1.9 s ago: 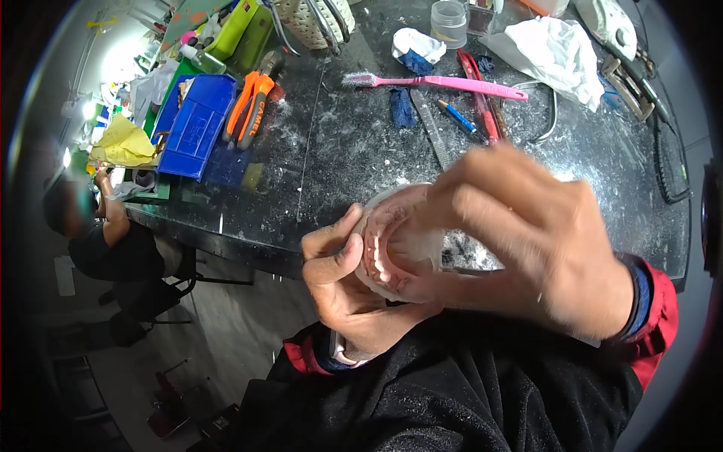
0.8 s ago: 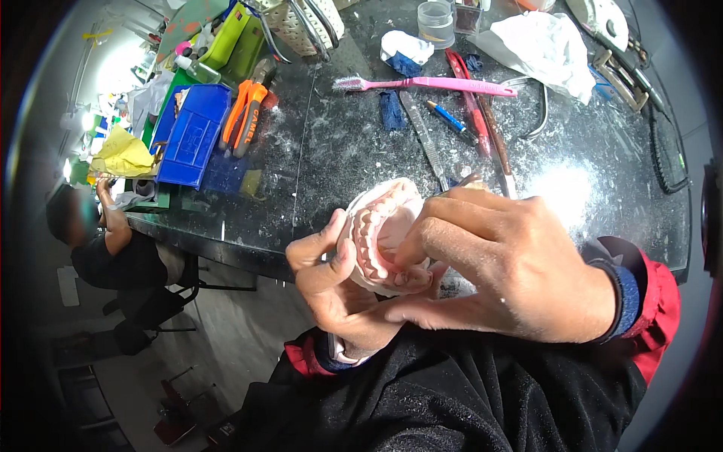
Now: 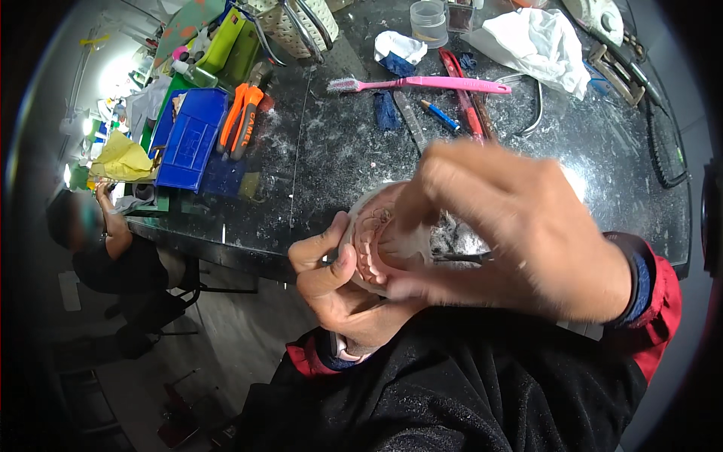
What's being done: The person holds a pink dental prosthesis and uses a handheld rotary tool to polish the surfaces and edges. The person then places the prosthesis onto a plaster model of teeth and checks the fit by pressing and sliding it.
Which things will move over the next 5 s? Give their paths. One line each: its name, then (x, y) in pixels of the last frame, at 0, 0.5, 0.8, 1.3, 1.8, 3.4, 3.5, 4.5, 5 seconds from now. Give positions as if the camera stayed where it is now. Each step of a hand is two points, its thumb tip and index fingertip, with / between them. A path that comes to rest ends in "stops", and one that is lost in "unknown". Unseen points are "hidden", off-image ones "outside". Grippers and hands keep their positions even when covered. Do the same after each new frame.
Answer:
plaster model of teeth: (390, 237) (402, 253) (401, 255) (385, 233) (384, 234) (385, 235) (384, 235) (419, 266) (384, 233)
pink dental prosthesis: (375, 245) (392, 255) (392, 258) (380, 250) (386, 253) (371, 247) (371, 247) (409, 269) (384, 252)
left hand: (440, 276)/(349, 253) (452, 290)/(367, 249) (454, 291)/(364, 248) (426, 277)/(349, 248) (424, 298)/(355, 260) (396, 268)/(337, 250) (412, 273)/(336, 253) (459, 300)/(384, 265) (409, 292)/(347, 251)
right hand: (422, 264)/(426, 225) (440, 234)/(417, 201) (443, 237)/(426, 200) (415, 291)/(422, 248) (414, 292)/(418, 260) (419, 285)/(426, 250) (419, 285)/(425, 250) (434, 230)/(434, 198) (408, 291)/(417, 250)

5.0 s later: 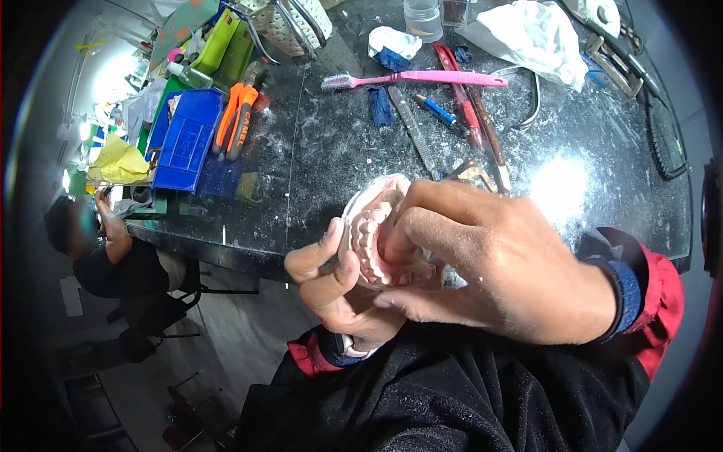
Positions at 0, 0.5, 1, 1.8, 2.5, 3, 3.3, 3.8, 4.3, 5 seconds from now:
plaster model of teeth: (380, 229) (374, 235) (396, 255) (399, 256) (377, 236) (411, 260) (418, 267) (403, 280) (409, 279) (380, 235)
pink dental prosthesis: (380, 249) (380, 259) (394, 272) (386, 262) (366, 264) (401, 270) (409, 276) (400, 278) (408, 278) (379, 253)
left hand: (407, 289)/(343, 249) (400, 297)/(351, 274) (454, 281)/(346, 239) (457, 285)/(356, 256) (407, 272)/(324, 258) (458, 293)/(364, 269) (456, 303)/(375, 274) (452, 294)/(381, 253) (455, 296)/(391, 244) (421, 276)/(349, 264)
right hand: (406, 288)/(414, 246) (403, 296)/(403, 266) (430, 233)/(420, 201) (441, 235)/(428, 201) (416, 283)/(428, 258) (444, 232)/(436, 191) (432, 237)/(442, 191) (434, 251)/(421, 218) (439, 243)/(434, 217) (416, 290)/(411, 256)

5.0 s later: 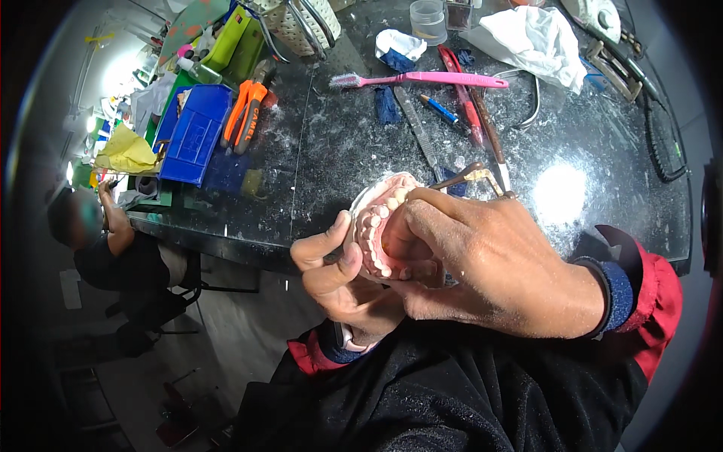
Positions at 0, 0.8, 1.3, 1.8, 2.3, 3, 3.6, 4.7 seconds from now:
plaster model of teeth: (383, 226) (392, 224) (376, 209) (375, 201) stops
pink dental prosthesis: (382, 243) (395, 243) (423, 161) (386, 219) (477, 237) (546, 187) (562, 179) (549, 172)
handheld rotary tool: (631, 67) (631, 67) (631, 67) (631, 67) (631, 67) hidden (618, 202) (598, 191)
left hand: (422, 268)/(352, 252) (423, 287)/(349, 243) (424, 240)/(351, 195) (374, 281)/(319, 209) (430, 323)/(379, 309) (522, 289)/(533, 250) (546, 289)/(546, 264) (543, 267)/(537, 244)
right hand: (417, 281)/(413, 246) (410, 298)/(421, 248) (412, 236)/(435, 192) (435, 249)/(417, 227) (625, 70)/(627, 38) unknown

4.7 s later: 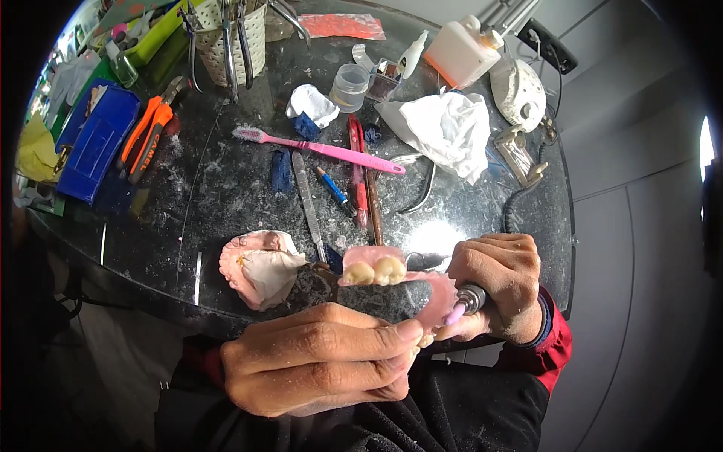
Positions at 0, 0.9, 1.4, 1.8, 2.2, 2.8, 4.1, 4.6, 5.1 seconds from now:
pink dental prosthesis: (427, 292) (429, 299) (433, 304) (432, 314) (435, 315) (433, 322) (432, 321) (428, 321) (423, 311)
handheld rotary tool: (470, 299) (474, 302) (478, 307) (480, 309) (486, 302) (484, 309) (478, 313) (476, 312) (468, 313)
left hand: (413, 358)/(409, 355) (413, 374)/(409, 367) (410, 379)/(410, 369) (406, 384)/(407, 377) (404, 381)/(410, 375) (403, 386)/(408, 379) (398, 391)/(407, 382) (398, 380)/(406, 373) (396, 374)/(405, 369)
right hand: (410, 334)/(461, 289) (411, 344)/(465, 293) (413, 345)/(468, 295) (412, 348)/(468, 297) (417, 351)/(476, 293) (420, 359)/(477, 299) (421, 352)/(479, 300) (419, 340)/(479, 302) (412, 345)/(479, 300)

